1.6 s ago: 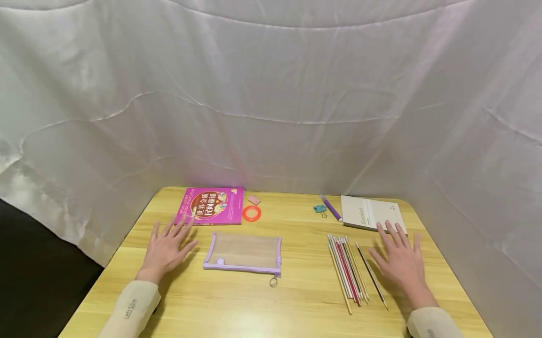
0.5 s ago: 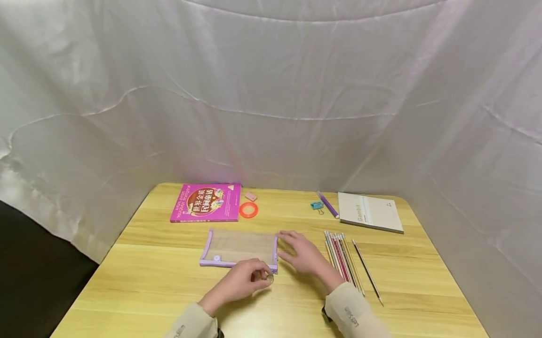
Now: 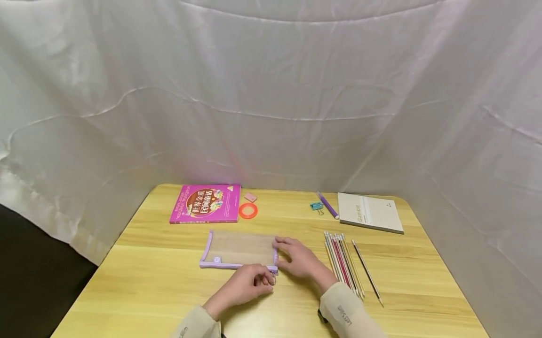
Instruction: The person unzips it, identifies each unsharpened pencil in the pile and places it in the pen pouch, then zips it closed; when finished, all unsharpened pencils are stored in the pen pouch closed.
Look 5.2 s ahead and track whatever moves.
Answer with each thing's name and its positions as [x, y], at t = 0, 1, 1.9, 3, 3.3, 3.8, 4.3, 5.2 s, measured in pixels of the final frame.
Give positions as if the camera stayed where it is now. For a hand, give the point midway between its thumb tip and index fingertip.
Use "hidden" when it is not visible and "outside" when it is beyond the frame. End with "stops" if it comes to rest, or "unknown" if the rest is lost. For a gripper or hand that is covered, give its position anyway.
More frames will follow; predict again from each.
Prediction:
left hand: [274, 287] [274, 281] [269, 278] [196, 271] [196, 270] [217, 266] [236, 264] [244, 264]
right hand: [275, 252] [276, 254] [274, 254] [275, 254] [275, 253] [276, 254] [275, 254] [316, 235]

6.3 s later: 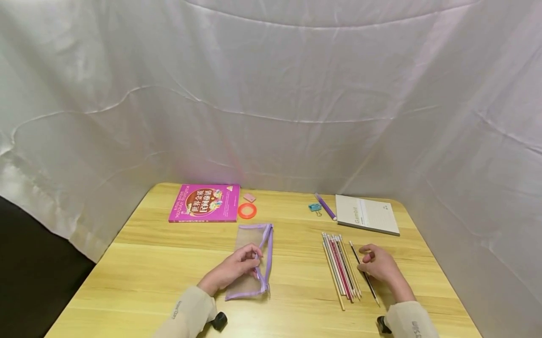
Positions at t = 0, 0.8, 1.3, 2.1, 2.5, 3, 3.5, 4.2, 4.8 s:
black striped pencil: [364, 272] [363, 259] [347, 248] [279, 241] [274, 244] [300, 241] [357, 261] [359, 267] [359, 267]
right hand: [361, 258] [365, 241] [355, 231] [286, 226] [282, 229] [306, 222] [357, 242] [347, 249] [350, 251]

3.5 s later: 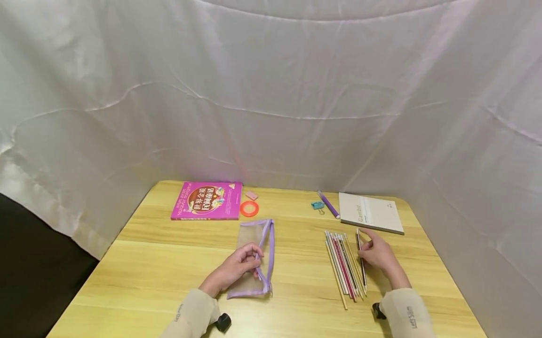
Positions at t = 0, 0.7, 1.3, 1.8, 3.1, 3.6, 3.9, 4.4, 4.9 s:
red striped pencil: [344, 268] [344, 268] [344, 268] [344, 268] [351, 271] [349, 267] [349, 259] [337, 252] [308, 244]
right hand: [361, 241] [351, 248] [353, 250] [351, 250] [342, 252] [344, 249] [349, 239] [344, 231] [317, 228]

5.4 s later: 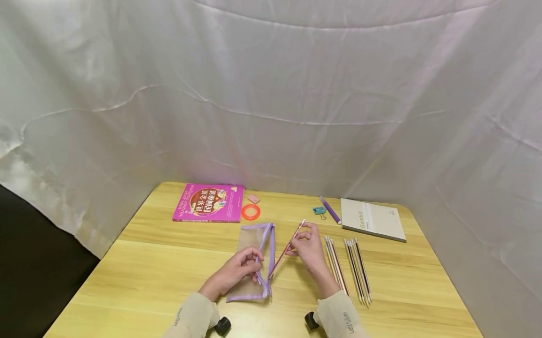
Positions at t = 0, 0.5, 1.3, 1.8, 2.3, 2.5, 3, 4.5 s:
red striped pencil: [286, 249] [271, 259] [265, 262] [262, 261] [261, 257] [261, 257] [263, 254] [267, 261]
red striped pencil: [340, 269] [340, 269] [340, 269] [340, 269] [340, 269] [340, 269] [341, 271] [332, 252]
right hand: [297, 234] [279, 243] [269, 248] [319, 239] [343, 257] [342, 257] [340, 257] [336, 236]

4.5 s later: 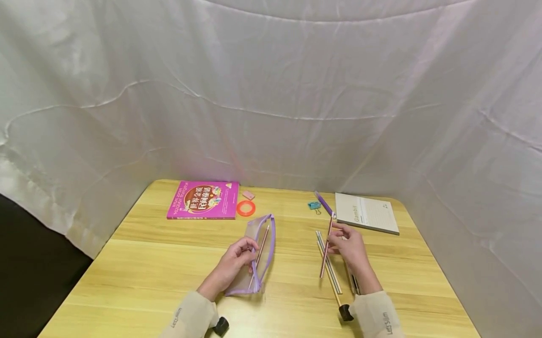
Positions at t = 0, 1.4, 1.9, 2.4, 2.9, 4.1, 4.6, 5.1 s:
red striped pencil: [327, 246] [275, 250] [271, 255] [269, 256] [267, 259] hidden hidden hidden
right hand: [331, 230] [281, 239] [275, 245] [273, 249] [271, 250] [330, 244] [329, 251] [329, 252]

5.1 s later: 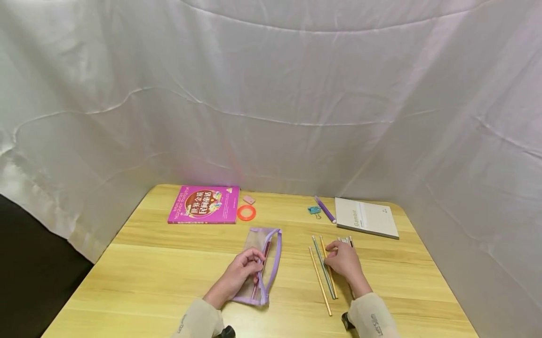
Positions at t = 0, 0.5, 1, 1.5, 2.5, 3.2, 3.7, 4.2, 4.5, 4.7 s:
yellow pencil: [329, 267] [328, 259] [313, 252] [289, 255] [271, 261] [268, 265] stops
right hand: [329, 256] [329, 247] [318, 239] [295, 240] [276, 254] [270, 257] [269, 256] [270, 256] [276, 255] [287, 253]

